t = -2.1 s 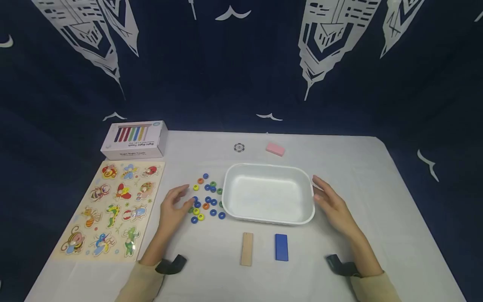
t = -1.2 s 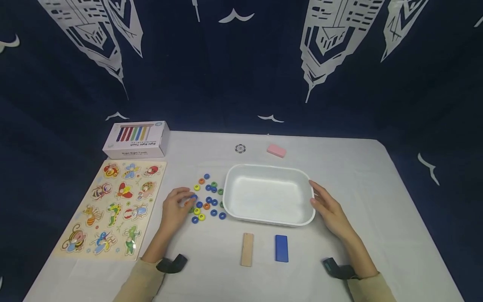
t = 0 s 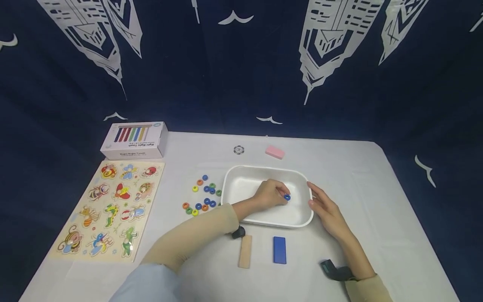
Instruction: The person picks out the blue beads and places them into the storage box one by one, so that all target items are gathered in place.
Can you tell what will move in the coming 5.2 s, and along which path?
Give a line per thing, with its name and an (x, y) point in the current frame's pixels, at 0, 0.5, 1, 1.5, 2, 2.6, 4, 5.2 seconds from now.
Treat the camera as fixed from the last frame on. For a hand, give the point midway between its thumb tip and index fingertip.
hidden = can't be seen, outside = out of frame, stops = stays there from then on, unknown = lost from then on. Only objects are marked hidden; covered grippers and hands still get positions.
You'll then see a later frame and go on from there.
blue bead: (198, 206) (198, 206) (198, 206) (198, 206) (198, 206) (216, 184) hidden (281, 197)
left hand: (294, 198) (292, 191) (217, 183) (203, 197) (204, 204) (222, 184) (287, 189) (212, 177)

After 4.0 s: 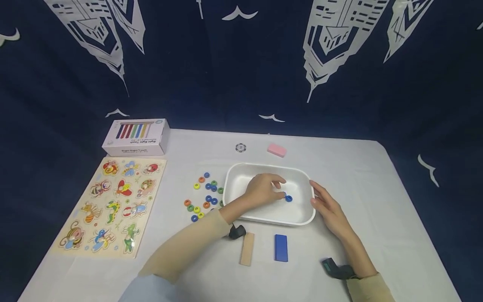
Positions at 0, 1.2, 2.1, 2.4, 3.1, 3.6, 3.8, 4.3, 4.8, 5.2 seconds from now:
blue bead: (207, 174) (206, 174) (242, 170) (273, 186) (276, 198) stops
left hand: (289, 188) (214, 174) (249, 170) (278, 186) (281, 197) (277, 190) (259, 183) (212, 175) (213, 181) (214, 184)

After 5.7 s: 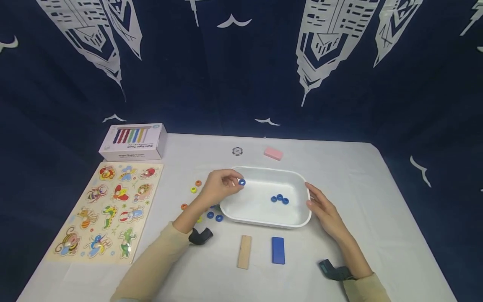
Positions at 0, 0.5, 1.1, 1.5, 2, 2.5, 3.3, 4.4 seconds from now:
blue bead: (241, 182) (267, 197) (272, 204) stops
blue bead: (210, 192) (210, 192) (210, 192) (210, 192) (210, 192) (211, 194) (235, 175) (270, 199)
left hand: (247, 183) (273, 198) (272, 196) (222, 181) (215, 185) (219, 193) (242, 176) (275, 198)

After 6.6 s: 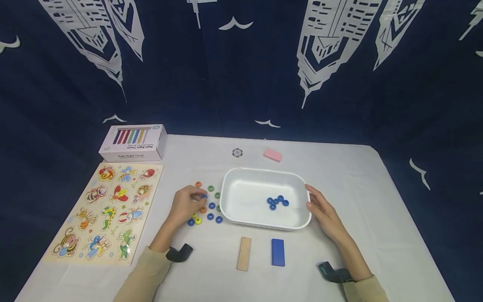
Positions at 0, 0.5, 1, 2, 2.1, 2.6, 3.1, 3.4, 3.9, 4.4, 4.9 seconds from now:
blue bead: (203, 196) (240, 185) (264, 196) stops
blue bead: (212, 206) (212, 206) (212, 206) (212, 206) (212, 206) (212, 206) (210, 193) (239, 184) (264, 202) stops
left hand: (212, 197) (247, 185) (271, 196) (221, 198) (216, 197) (217, 203) (219, 194) (245, 186) (270, 202) (252, 196) (215, 209)

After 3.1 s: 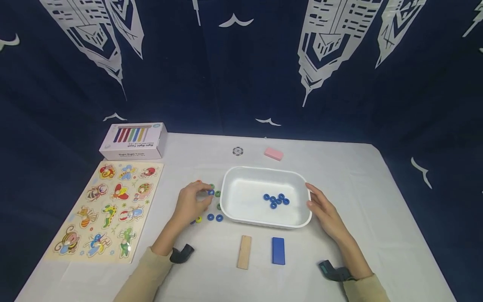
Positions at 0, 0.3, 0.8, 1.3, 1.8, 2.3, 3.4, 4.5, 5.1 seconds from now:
blue bead: (211, 192) (240, 183) (264, 201) (268, 205) stops
blue bead: (211, 217) (211, 217) (211, 217) (211, 217) (211, 217) (210, 215) (261, 192) (267, 201) (267, 201)
left hand: (219, 193) (245, 184) (270, 201) (253, 195) (216, 208) (218, 214) (266, 193) (219, 205) (223, 214)

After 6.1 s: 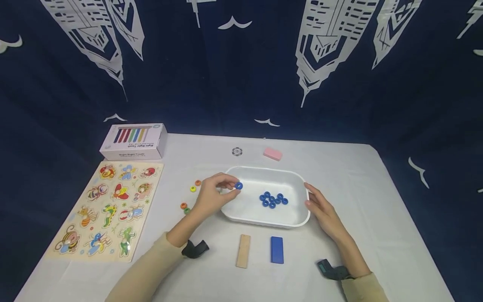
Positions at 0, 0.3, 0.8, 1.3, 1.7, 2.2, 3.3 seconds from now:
blue bead: (239, 185) (258, 187) (264, 196) stops
blue bead: hidden hidden hidden hidden (191, 219) (191, 218) (252, 190)
left hand: (243, 187) (264, 188) (269, 196) (252, 192) (193, 208) (194, 217) (256, 191)

